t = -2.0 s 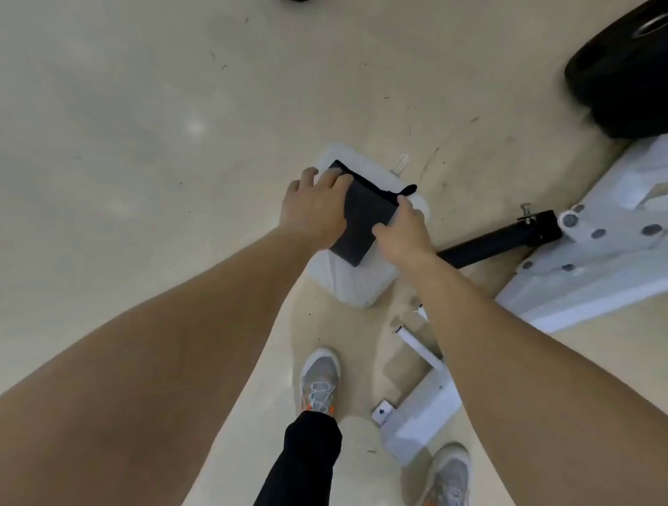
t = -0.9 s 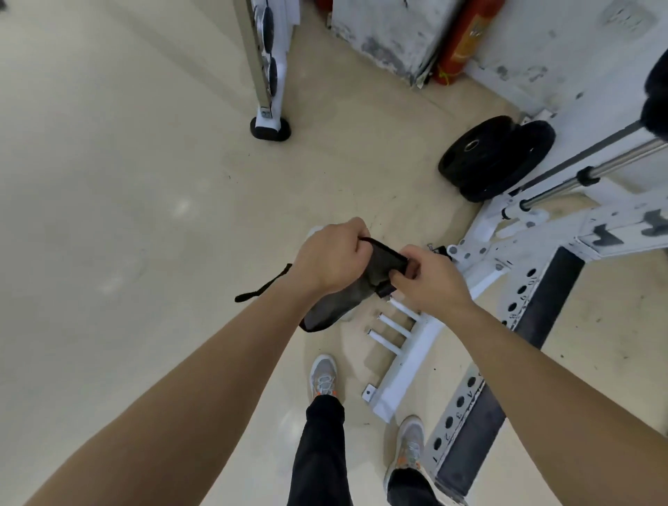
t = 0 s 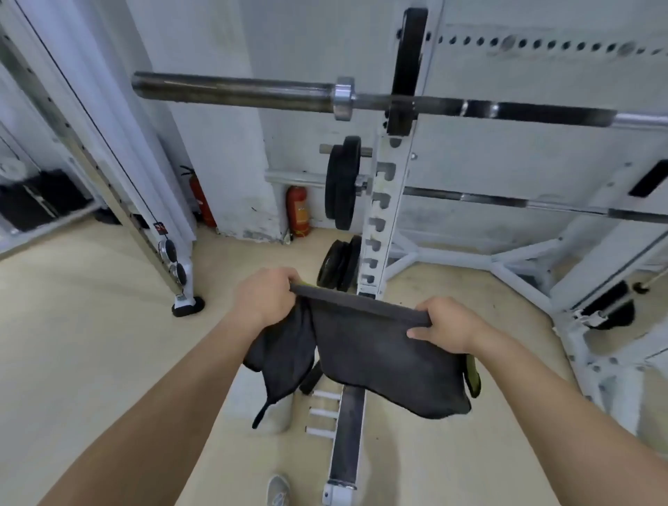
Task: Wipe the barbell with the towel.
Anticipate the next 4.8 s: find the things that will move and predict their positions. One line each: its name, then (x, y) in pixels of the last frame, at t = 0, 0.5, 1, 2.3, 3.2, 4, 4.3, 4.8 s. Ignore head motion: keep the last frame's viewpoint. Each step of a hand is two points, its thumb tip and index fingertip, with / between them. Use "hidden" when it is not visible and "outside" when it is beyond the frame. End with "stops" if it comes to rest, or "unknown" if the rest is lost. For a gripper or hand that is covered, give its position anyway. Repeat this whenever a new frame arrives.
grey and green towel: (365, 349) (419, 227) (501, 70) (488, 80) (538, 136) (513, 126) (559, 137) (477, 113)
left hand: (284, 291)/(299, 291) (384, 173)/(379, 161) (449, 37)/(467, 31) (477, 43)/(461, 60) (568, 78)/(540, 96) (514, 96)/(510, 101) (590, 90)/(570, 106) (471, 90)/(454, 93)
right hand: (405, 334)/(416, 338) (524, 142)/(521, 148) (578, 9)/outside (533, 68)/(521, 60) (592, 86)/(586, 105) (550, 113)/(563, 96) (607, 118)/(588, 124) (517, 92)/(483, 101)

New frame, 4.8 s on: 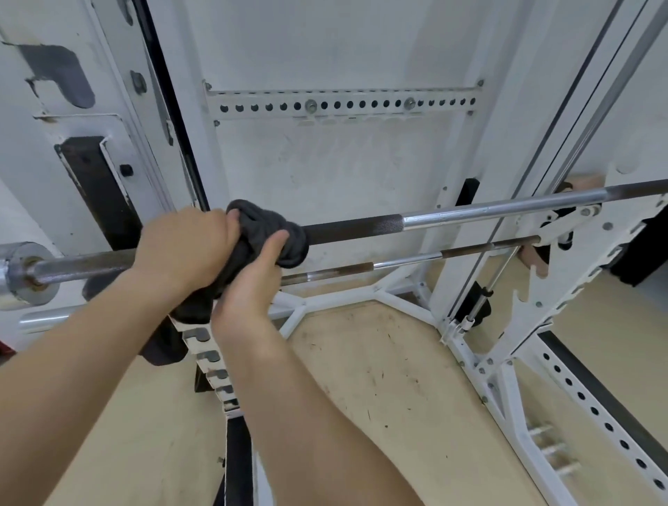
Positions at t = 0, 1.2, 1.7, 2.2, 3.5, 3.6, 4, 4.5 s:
grey and green towel: (248, 248) (251, 244) (65, 229) (127, 306) (116, 308) (103, 305) (111, 239) (135, 262)
left hand: (230, 222)/(213, 225) (231, 235)/(225, 231) outside (84, 321)/(130, 306) (94, 304)/(109, 293) (71, 301)/(96, 310) (7, 212)/(18, 190) (85, 254)/(77, 275)
right hand: (283, 224)/(254, 228) (265, 223)/(244, 230) (90, 158)/(105, 157) (35, 275)/(61, 275) (53, 277)/(57, 264) (73, 271)/(87, 263) (172, 221)/(171, 194) (176, 246)/(207, 245)

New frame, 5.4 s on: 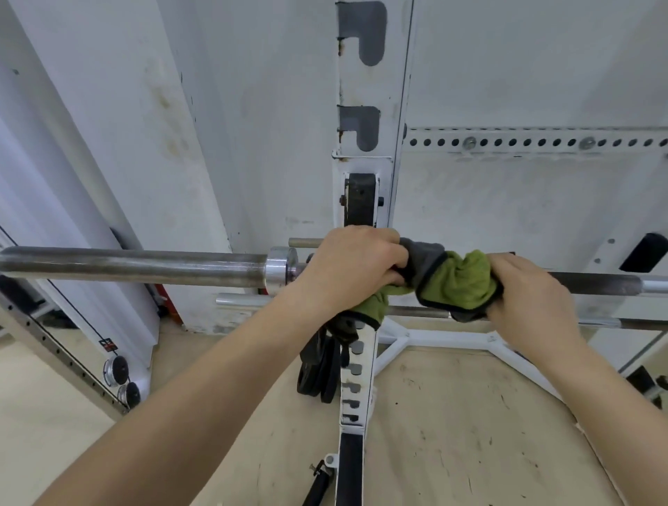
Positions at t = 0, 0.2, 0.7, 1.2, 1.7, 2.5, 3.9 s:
grey and green towel: (423, 276) (362, 292) (464, 283) (623, 320) (629, 281) outside outside
left hand: (406, 273)/(397, 271) (331, 268)/(328, 268) (435, 254)/(435, 261) (613, 245)/(592, 251) (656, 293)/(592, 259) outside outside
right hand: (496, 299)/(485, 279) (419, 297)/(407, 283) (515, 295)/(506, 269) (646, 329)/(613, 326) outside/(637, 268) outside outside

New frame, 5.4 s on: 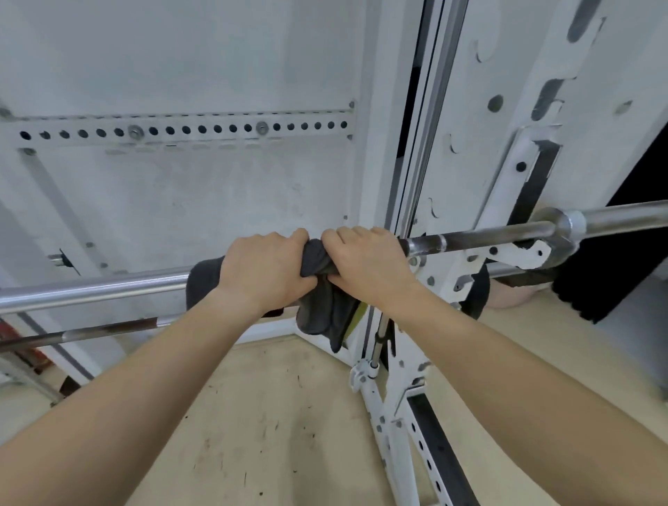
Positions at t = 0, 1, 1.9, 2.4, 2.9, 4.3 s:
grey and green towel: (318, 282) (347, 287) (497, 256) (545, 246) (545, 255) (574, 249)
left hand: (312, 270)/(296, 252) (341, 264)/(327, 246) (494, 240)/(484, 213) (548, 216)/(560, 194) (568, 214)/(584, 191) (599, 204)/(581, 201)
right hand: (332, 268)/(339, 250) (353, 257)/(349, 238) (520, 230)/(502, 217) (575, 223)/(560, 212) (574, 268)/(574, 232) (615, 207)/(608, 216)

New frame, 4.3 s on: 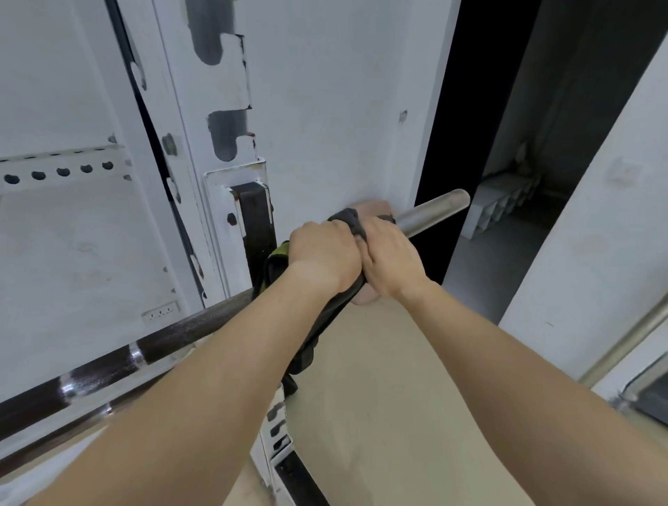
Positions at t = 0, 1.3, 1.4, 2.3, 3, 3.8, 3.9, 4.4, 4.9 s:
grey and green towel: (339, 287) (393, 257) (406, 253) (387, 263) (391, 264) (410, 254) (404, 261) (384, 249) (433, 225)
left hand: (343, 236)/(333, 233) (379, 211)/(373, 228) (393, 206)/(384, 219) (367, 219)/(355, 235) (370, 232)/(365, 244) (389, 213)/(378, 227) (365, 222)/(357, 238) (356, 216)/(349, 230) (420, 203)/(413, 211)
right hand: (360, 234)/(360, 243) (400, 212)/(393, 220) (411, 208)/(404, 214) (389, 242)/(375, 215) (381, 254)/(370, 230) (403, 246)/(392, 229) (393, 258)/(382, 239) (391, 244)/(389, 225) (431, 224)/(431, 205)

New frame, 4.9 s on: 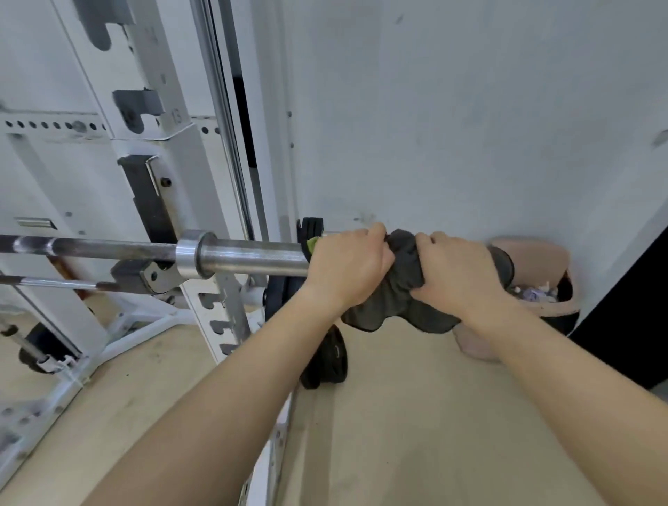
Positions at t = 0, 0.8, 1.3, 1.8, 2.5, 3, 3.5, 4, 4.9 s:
grey and green towel: (400, 282) (428, 282) (468, 297) (472, 305) (476, 303) (391, 281) (413, 280) (315, 286) (319, 282)
left hand: (378, 243)/(365, 249) (406, 245)/(396, 250) (478, 239)/(453, 248) (477, 237)/(453, 249) (480, 242)/(457, 249) (372, 235)/(357, 245) (396, 229)/(381, 243) (298, 229)/(286, 238) (298, 228)/(288, 242)
right hand: (413, 281)/(424, 257) (427, 286)/(438, 260) (492, 296)/(504, 257) (499, 291)/(491, 281) (505, 297)/(513, 305) (418, 259)/(429, 256) (429, 239)/(442, 257) (318, 228)/(325, 243) (334, 239)/(347, 254)

